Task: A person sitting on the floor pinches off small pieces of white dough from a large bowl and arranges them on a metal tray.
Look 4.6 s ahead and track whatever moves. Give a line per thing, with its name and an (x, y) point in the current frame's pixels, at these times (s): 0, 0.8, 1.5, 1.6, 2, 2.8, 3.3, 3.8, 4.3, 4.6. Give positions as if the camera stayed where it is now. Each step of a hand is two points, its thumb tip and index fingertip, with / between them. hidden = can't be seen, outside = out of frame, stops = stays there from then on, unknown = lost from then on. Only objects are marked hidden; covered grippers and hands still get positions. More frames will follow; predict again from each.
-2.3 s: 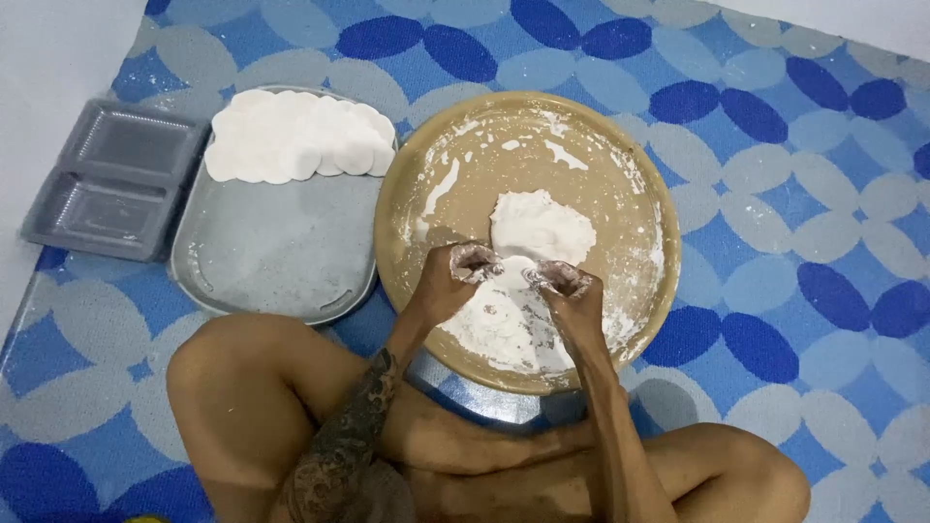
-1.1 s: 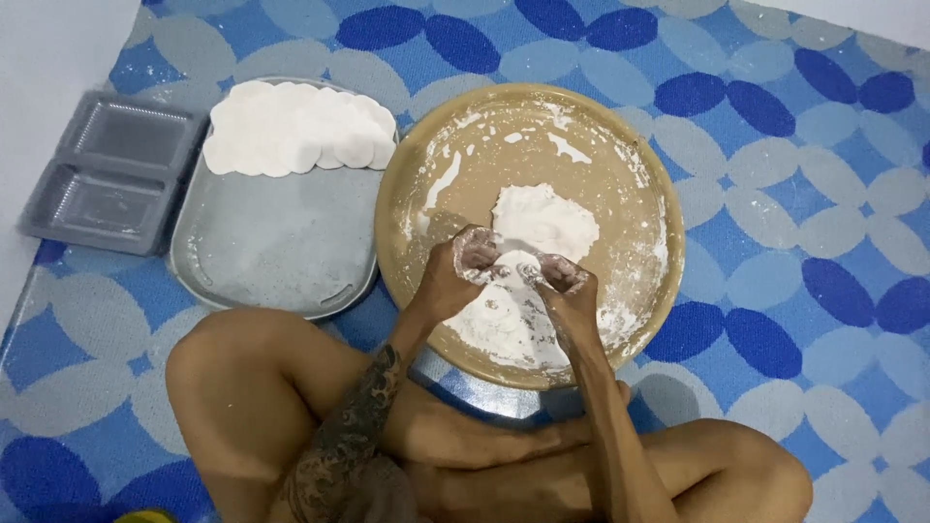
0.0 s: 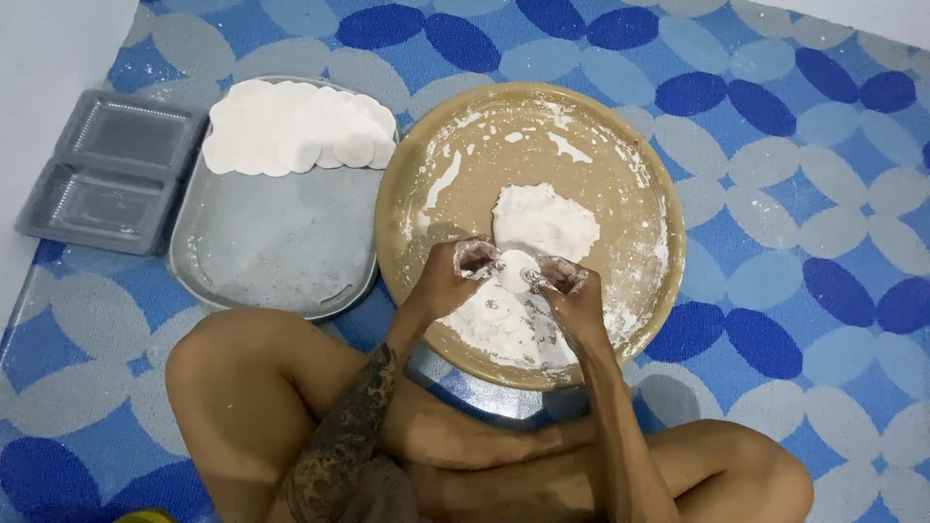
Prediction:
flat white dough disc: (516, 270) (494, 258) (340, 157) (329, 165) (316, 169) hidden hidden hidden hidden hidden
left hand: (494, 272)/(499, 257) (466, 266)/(472, 248) (308, 149)/(313, 140) (299, 164)/(303, 154) (286, 162)/(288, 139) (452, 218)/(459, 192) (534, 256)/(555, 208) (527, 260)/(554, 213) (532, 256)/(554, 212) (532, 252)/(555, 210)
right hand: (539, 287)/(542, 270) (517, 275)/(518, 260) (363, 170)/(364, 153) (354, 174)/(351, 157) (342, 175)/(350, 154) (550, 200)/(562, 192) (592, 238)/(591, 226) (582, 240)/(579, 234) (589, 233)/(585, 228) (589, 240)/(589, 232)

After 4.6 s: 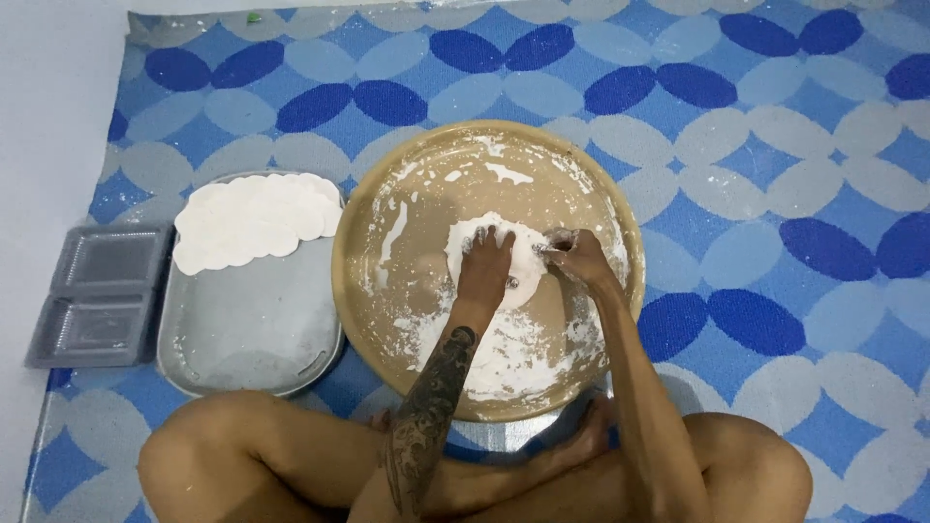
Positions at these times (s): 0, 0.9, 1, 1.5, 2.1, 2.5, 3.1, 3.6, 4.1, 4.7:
small white dough piece: (543, 244) (547, 249) (546, 251) (551, 250) (570, 272) (576, 279) (571, 283) (555, 283) (556, 280) (558, 301)
left hand: (497, 278)/(508, 233) (497, 275)/(506, 229) (498, 274)/(506, 229) (501, 272)/(507, 231) (506, 269)/(512, 229) (502, 284)/(515, 231) (448, 301)/(435, 269) (452, 296)/(448, 265) stops
right hand: (543, 257)/(545, 248) (548, 261)/(551, 256) (542, 263)/(549, 256) (545, 261)/(554, 252) (571, 280)/(574, 267) (580, 301)/(573, 295) (567, 300)/(579, 288) (565, 305)/(556, 297) (547, 293)/(556, 277) (544, 308)/(560, 307)

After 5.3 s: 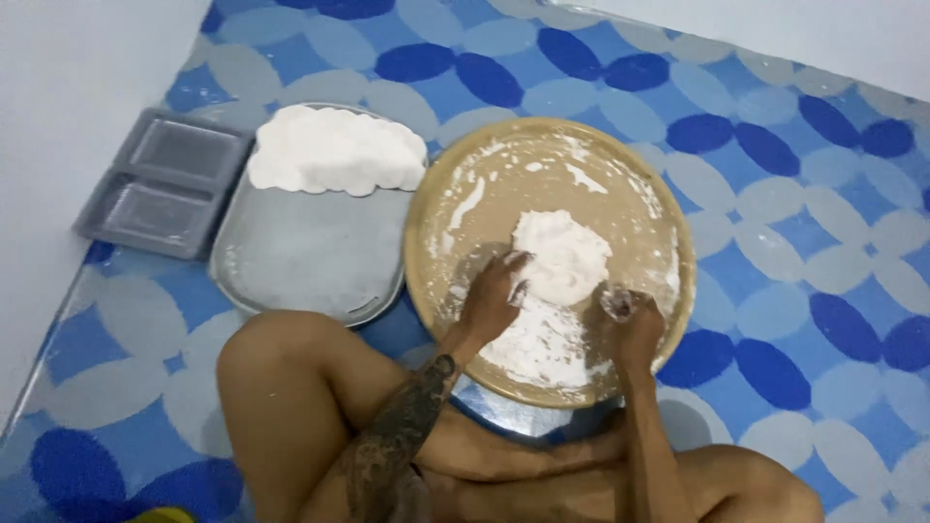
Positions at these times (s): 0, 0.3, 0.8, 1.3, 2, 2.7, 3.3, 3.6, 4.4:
small white dough piece: (616, 302) (612, 302) (614, 301) (613, 300) (616, 297) (616, 294) (604, 293) (598, 292) (614, 297)
right hand: (612, 302)/(621, 298) (604, 315)/(619, 308) (605, 306)/(627, 297) (618, 302)/(623, 304) (608, 302)/(620, 300) (610, 306)/(625, 292) (602, 312)/(598, 312) (608, 295)/(609, 300) (602, 305)/(616, 300)

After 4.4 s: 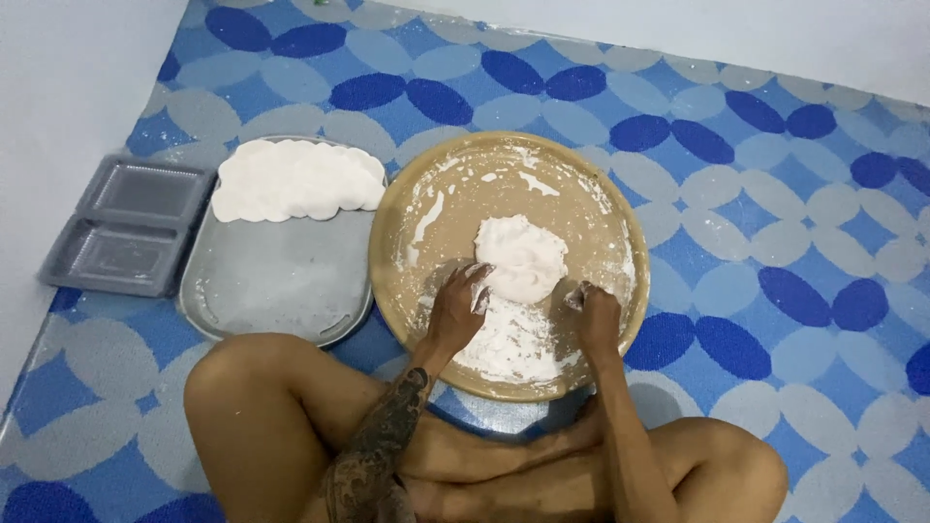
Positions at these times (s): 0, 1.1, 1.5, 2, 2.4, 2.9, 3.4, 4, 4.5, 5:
right hand: (564, 306)/(576, 300) (569, 288)/(579, 288) (569, 305)/(577, 304) (566, 304)/(576, 300) (576, 303)/(586, 289) (575, 307)/(584, 305) (571, 288)/(589, 291) (576, 295)/(581, 293) (568, 306)/(578, 296) (559, 303)/(584, 284)

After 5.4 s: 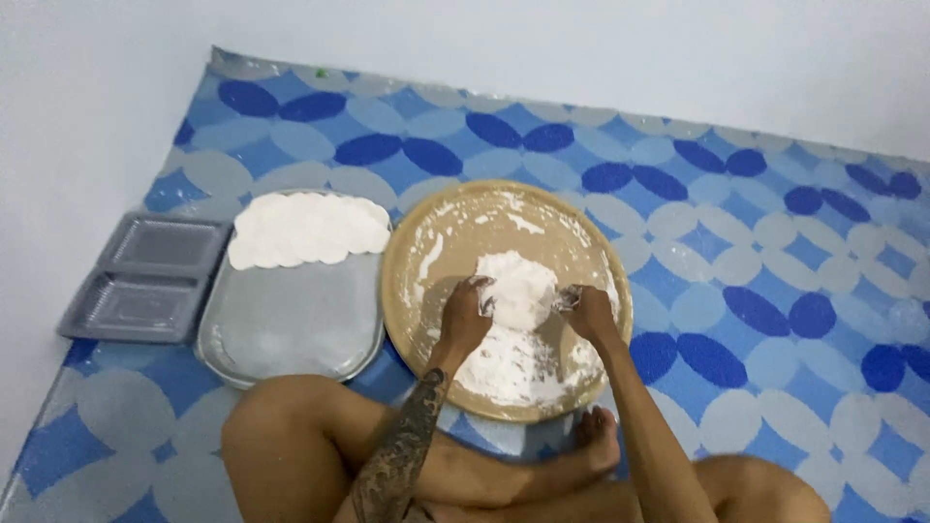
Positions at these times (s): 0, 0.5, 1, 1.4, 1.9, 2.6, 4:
small white dough piece: (564, 301) (562, 288) (543, 287) (605, 322) (577, 309) (476, 285) (432, 306)
left hand: (496, 303)/(491, 281) (505, 295)/(504, 280) (504, 290)/(500, 273) (515, 293)/(511, 276) (502, 301)/(499, 287) (459, 297)/(455, 279) (438, 306)/(431, 306)
right hand: (561, 311)/(568, 308) (566, 303)/(560, 291) (551, 302)/(546, 286) (620, 338)/(614, 328) (581, 335)/(579, 312) (490, 302)/(490, 290) (438, 320)/(442, 297)

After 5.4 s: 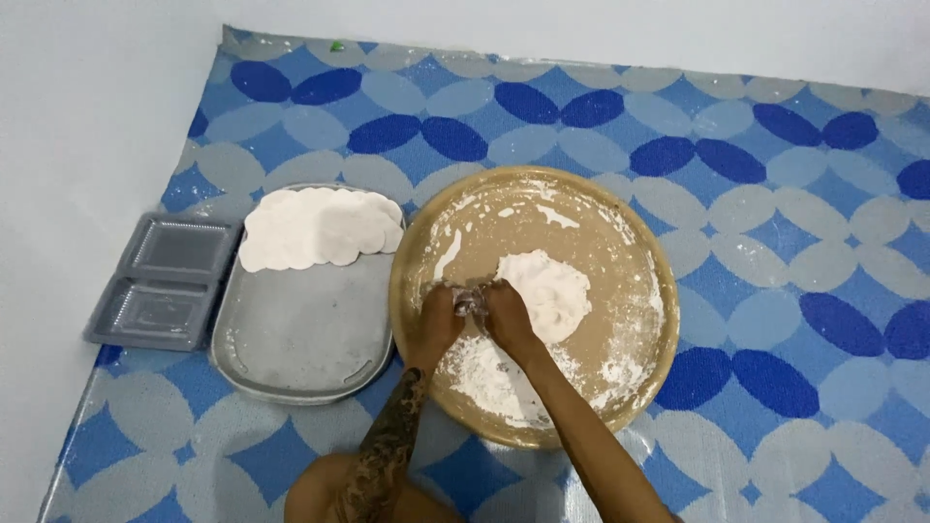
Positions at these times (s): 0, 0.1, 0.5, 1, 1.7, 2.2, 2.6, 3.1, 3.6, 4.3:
right hand: (487, 316)/(482, 299) (491, 315)/(484, 301) (498, 311)/(493, 302) (495, 319)/(494, 303) (470, 318)/(479, 307) (476, 318)/(481, 299) (472, 318)/(478, 302) (477, 316)/(480, 302) (471, 322)/(480, 302) (501, 307)/(502, 298)

